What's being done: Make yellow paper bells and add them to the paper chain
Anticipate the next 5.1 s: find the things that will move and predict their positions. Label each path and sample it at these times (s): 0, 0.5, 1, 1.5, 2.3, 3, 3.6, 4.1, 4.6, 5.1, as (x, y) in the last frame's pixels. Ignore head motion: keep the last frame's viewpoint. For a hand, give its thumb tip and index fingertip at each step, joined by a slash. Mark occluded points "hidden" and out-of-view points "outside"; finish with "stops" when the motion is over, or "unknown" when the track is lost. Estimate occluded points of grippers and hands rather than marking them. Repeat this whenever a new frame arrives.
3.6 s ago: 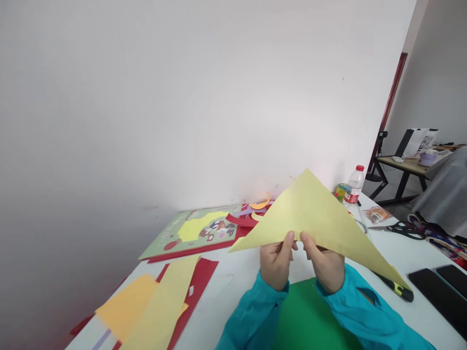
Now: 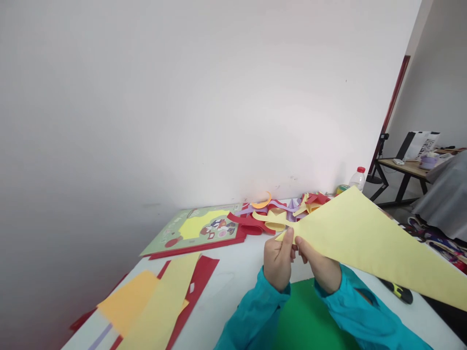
pale yellow triangular folded paper (bell): (354, 231) (362, 234) (365, 236) (367, 238) (332, 221) (316, 219) (303, 218) (312, 214) (308, 211) (295, 198)
left hand: (291, 227)/(294, 259) (295, 232)/(298, 255) (293, 236)/(296, 252) (293, 234)/(297, 256) (286, 230)/(289, 239) (285, 237)/(297, 221) (266, 231)/(283, 212) (279, 231)/(285, 218) (292, 222)/(289, 230) (278, 218)/(284, 218)

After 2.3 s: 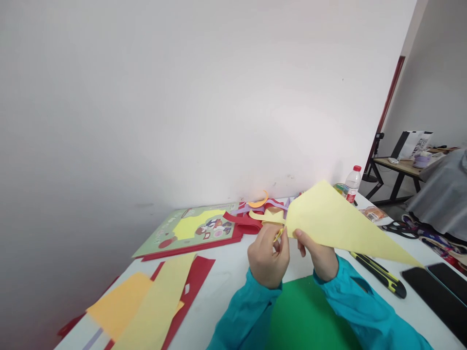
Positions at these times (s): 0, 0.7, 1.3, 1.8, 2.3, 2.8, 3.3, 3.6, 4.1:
pale yellow triangular folded paper (bell): (328, 219) (313, 217) (299, 216) (309, 212) (305, 209) (291, 196) (293, 198) (294, 198) (287, 200)
left hand: (283, 229)/(285, 237) (282, 235)/(294, 219) (263, 230)/(280, 210) (275, 229)/(282, 216) (289, 220)/(285, 229) (275, 216)/(280, 216) (283, 218)/(287, 219) (281, 219)/(286, 219) (279, 221)/(285, 215)
right hand: (297, 228)/(302, 251) (302, 226)/(299, 231) (302, 224)/(305, 211) (299, 226)/(298, 243) (299, 226)/(297, 241) (312, 217)/(307, 248) (303, 222)/(306, 217) (303, 223)/(307, 227) (304, 225)/(305, 213)

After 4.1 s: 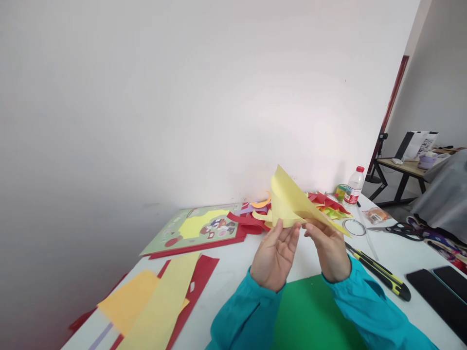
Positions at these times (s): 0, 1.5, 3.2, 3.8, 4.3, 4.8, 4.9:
pale yellow triangular folded paper (bell): (290, 201) (294, 248) (282, 249) (286, 249) (290, 246) stops
left hand: (282, 222)/(288, 216) (296, 272)/(301, 266) (286, 268)/(283, 261) (295, 269)/(290, 265) (284, 275)/(288, 269) (283, 275)/(289, 268) (286, 275)/(290, 276)
right hand: (307, 226)/(308, 214) (309, 250)/(313, 240) (301, 268)/(303, 252) (298, 268)/(298, 272) (300, 265)/(300, 270) (300, 265)/(302, 270) (300, 266)/(301, 274)

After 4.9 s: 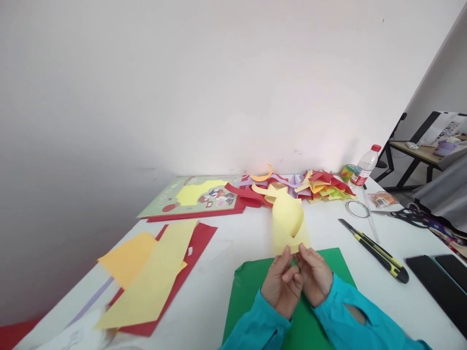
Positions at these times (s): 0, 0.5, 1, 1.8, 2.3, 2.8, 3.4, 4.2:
pale yellow triangular folded paper (bell): (289, 224) (288, 223) (287, 221) (292, 225) (293, 223) (289, 224) (294, 225) (303, 227)
left hand: (284, 250)/(288, 252) (285, 250)/(287, 245) (285, 251)/(283, 248) (280, 249)/(286, 239) (281, 252)/(286, 244) (286, 255)/(287, 251) (292, 255)/(290, 253) (299, 266)/(300, 263)
right hand: (299, 244)/(300, 251) (301, 241)/(300, 245) (298, 247)/(295, 249) (301, 243)/(296, 240) (302, 242)/(301, 244) (301, 239)/(295, 239) (307, 231)/(301, 240) (305, 246)/(303, 243)

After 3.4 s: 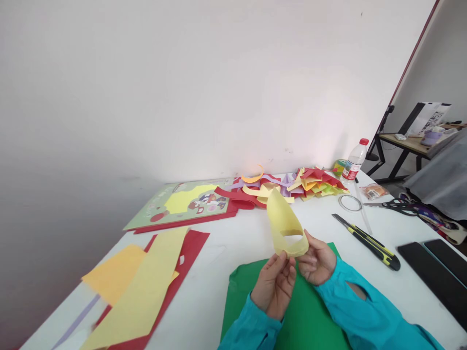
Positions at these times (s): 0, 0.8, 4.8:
pale yellow triangular folded paper (bell): (286, 225) (294, 225) (320, 246)
left hand: (286, 254)/(284, 252) (290, 265)/(292, 262) (301, 283)/(310, 288)
right hand: (300, 229)/(294, 239) (297, 244)/(296, 241) unknown

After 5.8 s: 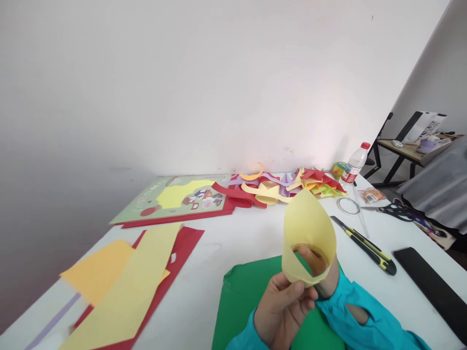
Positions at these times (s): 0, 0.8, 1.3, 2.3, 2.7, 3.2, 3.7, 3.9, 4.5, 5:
pale yellow triangular folded paper (bell): (309, 237) (296, 236) (279, 230) (274, 230) (278, 231) (274, 230) (281, 227) (283, 226) (282, 235) (288, 285)
left hand: (304, 283)/(307, 279) (300, 277)/(300, 271) (280, 259)/(278, 255) (283, 256)/(280, 251) (287, 260)/(284, 254) (284, 255)/(282, 259) (278, 254)/(282, 259) (274, 255)/(279, 254) (275, 261)/(272, 269) (277, 260)/(268, 288)
right hand: (298, 246)/(292, 254) (300, 248)/(290, 253) (299, 249)/(296, 232) (293, 265)/(281, 252) (296, 264)/(284, 260) (288, 252)/(287, 262) (299, 248)/(293, 252) (301, 248)/(295, 251) (312, 259)/(310, 268) (315, 269)/(314, 274)

